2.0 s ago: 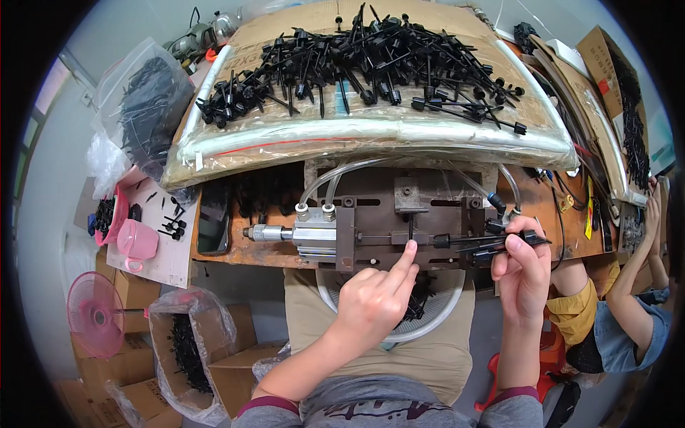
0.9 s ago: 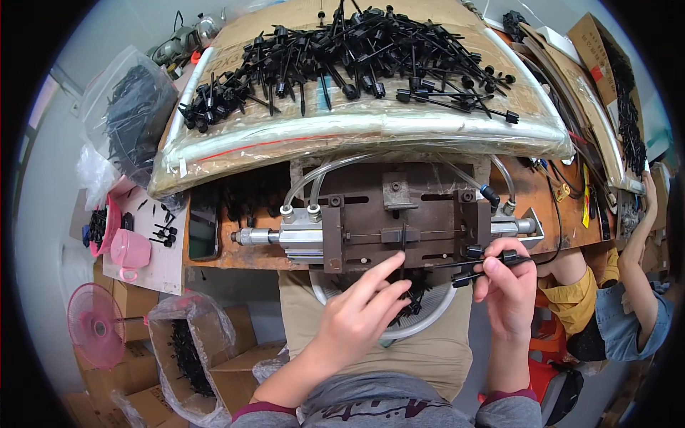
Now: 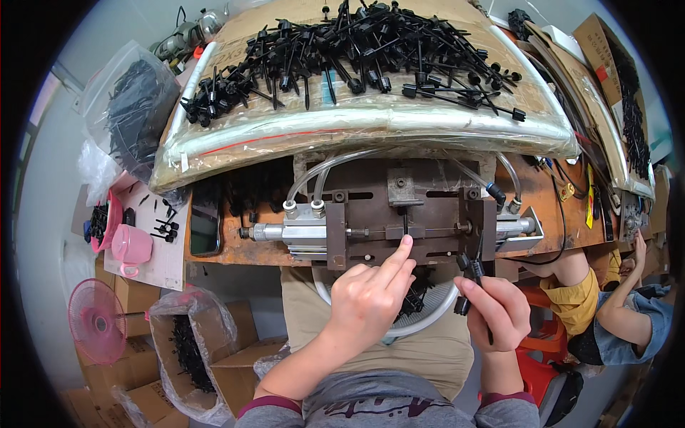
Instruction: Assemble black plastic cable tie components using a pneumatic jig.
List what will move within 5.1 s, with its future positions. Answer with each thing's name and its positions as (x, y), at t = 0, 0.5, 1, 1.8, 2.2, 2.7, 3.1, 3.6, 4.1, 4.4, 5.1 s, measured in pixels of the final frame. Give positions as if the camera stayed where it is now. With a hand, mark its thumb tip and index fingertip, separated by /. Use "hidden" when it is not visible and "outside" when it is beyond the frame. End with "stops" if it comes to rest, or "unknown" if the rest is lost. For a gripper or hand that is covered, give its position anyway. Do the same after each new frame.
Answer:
bunch of black plastic spikes: (471, 285) (442, 272) (479, 282) (463, 305) (472, 290) (463, 281) (399, 229) (403, 224) (403, 226) hidden hidden
black plastic spike: hidden (426, 282) (406, 226) hidden hidden hidden hidden hidden hidden hidden hidden
black plastic spike: hidden hidden hidden (435, 291) (404, 227) (404, 237) hidden hidden hidden hidden hidden
bunch of black plastic spikes: hidden hidden hidden hidden hidden hidden hidden (438, 86) (466, 58) (514, 34) (508, 206)
left hand: (406, 281)/(406, 265) (425, 316)/(426, 292) (407, 281)/(406, 266) (421, 314)/(425, 295) (407, 281)/(407, 267) (431, 313)/(438, 287) (403, 288)/(402, 273) (405, 281)/(405, 267) (406, 280)/(406, 267) (423, 321)/(417, 295) (406, 303)/(409, 276)
right hand: (465, 292)/(466, 279) (443, 297)/(444, 281) (471, 288)/(473, 275) (462, 292)/(460, 265) (473, 294)/(480, 260) (459, 281)/(476, 234) (477, 122)/(482, 93) (456, 89)/(448, 71) (464, 73)/(469, 59) (492, 35)/(484, 34) (498, 206)/(500, 193)

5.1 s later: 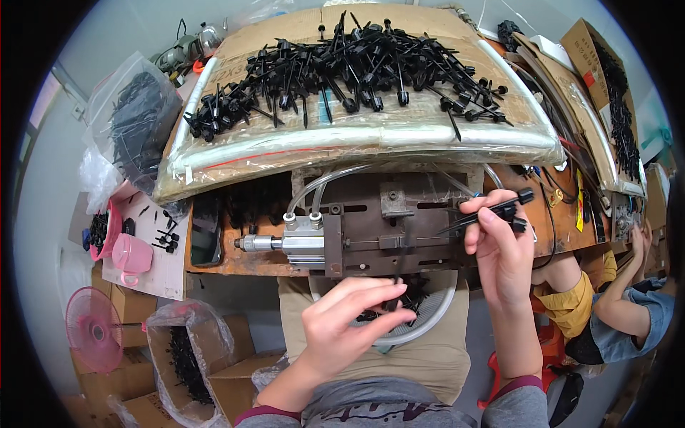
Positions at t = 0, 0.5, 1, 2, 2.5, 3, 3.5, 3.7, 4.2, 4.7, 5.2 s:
bunch of black plastic spikes: (495, 213) (497, 279) (491, 289) (456, 298) (466, 299) (457, 304) (451, 310) (442, 319) (437, 323) (406, 251) (399, 238)
black plastic spike: hidden hidden hidden (428, 297) (401, 238) (397, 237) (398, 237) (397, 249) hidden hidden hidden
black plastic spike: hidden hidden hidden hidden hidden hidden hidden (432, 296) (359, 280) (345, 286) (388, 271)
left hand: (400, 308)/(402, 282) (400, 290)/(403, 273) (403, 288)/(403, 272) (421, 336)/(425, 317) (400, 290)/(401, 275) (399, 289)/(400, 273) (406, 292)/(404, 273) (418, 307)/(425, 284) (364, 290)/(369, 281) (377, 312)/(366, 264) (373, 319)/(373, 277)
right hand: (485, 213)/(486, 201) (466, 263)/(478, 253) (463, 274)/(474, 263) (445, 304)/(444, 289) (452, 303)/(453, 285) (450, 311)/(447, 296) (444, 317)/(441, 304) (435, 322)/(426, 311) (412, 326)/(418, 304) (402, 300)/(405, 282) (405, 286)/(403, 273)

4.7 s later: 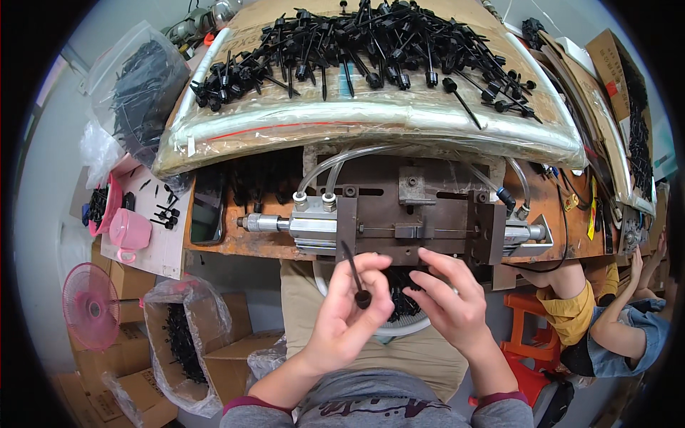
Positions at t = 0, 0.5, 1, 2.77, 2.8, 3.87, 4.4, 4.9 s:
bunch of black plastic spikes: (422, 242) (415, 227) hidden hidden hidden hidden hidden hidden
black plastic spike: (356, 276) (404, 263) hidden hidden hidden hidden hidden hidden
bunch of black plastic spikes: hidden hidden hidden hidden hidden (552, 68) (461, 268) (498, 284)
left hand: (389, 306)/(381, 253) (383, 312)/(387, 268) (396, 338)/(401, 320) (180, 123)/(165, 103) (182, 137)/(165, 113) (386, 335)/(394, 318) (421, 312)/(438, 292) (408, 289)/(411, 273)
right hand: (412, 293)/(419, 275) (417, 279)/(416, 265) (418, 262)/(403, 262) (539, 189)/(532, 182) (541, 172)/(537, 165) (532, 82)/(537, 80) (451, 259)/(439, 265) (476, 277)/(469, 270)

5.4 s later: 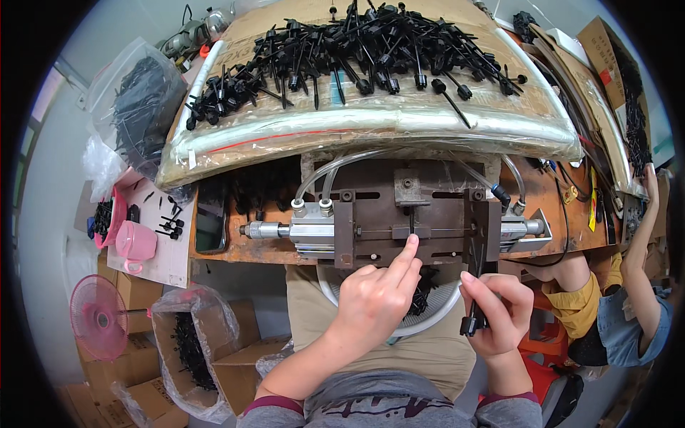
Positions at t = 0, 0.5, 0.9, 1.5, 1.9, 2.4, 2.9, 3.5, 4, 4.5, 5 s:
bunch of black plastic spikes: (473, 300) (457, 284) (467, 286) (458, 276) (412, 238) (411, 223) (413, 243) hidden hidden hidden hidden
black plastic spike: (412, 227) (414, 241) hidden hidden hidden hidden hidden hidden hidden hidden hidden
black plastic spike: hidden (437, 305) (411, 232) (411, 227) hidden hidden hidden hidden hidden hidden hidden
black plastic spike: (451, 102) (451, 102) (451, 102) (451, 102) (451, 102) (454, 113) (366, 48) (394, 234) (405, 225) (410, 222) (419, 236)
bunch of black plastic spikes: hidden hidden hidden hidden hidden hidden hidden hidden (419, 71) (484, 76) (479, 236)
left hand: (411, 279)/(412, 266) (431, 328)/(433, 311) (414, 287)/(414, 271) (409, 280)/(412, 265) (403, 318)/(401, 295) (445, 95)/(454, 90) (360, 92)/(355, 67) (399, 305)/(400, 278) (408, 282)/(408, 266) (414, 278)/(413, 266) (435, 303)/(432, 265)
right hand: (460, 293)/(465, 276) (442, 296)/(443, 277) (458, 295)/(455, 276) (439, 306)/(455, 289) (417, 292)/(422, 277) (418, 281)/(415, 268) (434, 192)/(441, 178) (397, 46)/(371, 43) (431, 69)/(423, 65) (472, 88)/(466, 77) (464, 234)/(473, 215)

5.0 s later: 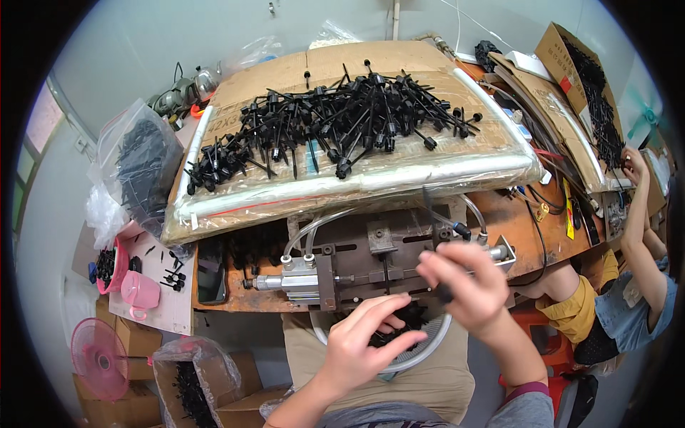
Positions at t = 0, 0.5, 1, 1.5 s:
bunch of black plastic spikes: (439, 270) (431, 285) (437, 286) (424, 290)
left hand: (412, 333)/(404, 300) (388, 328)/(393, 313) (387, 316)/(389, 302) (387, 318)/(390, 303)
right hand: (427, 270)/(430, 253) (423, 293)/(430, 278) (430, 311)/(437, 291) (422, 325)/(421, 313)

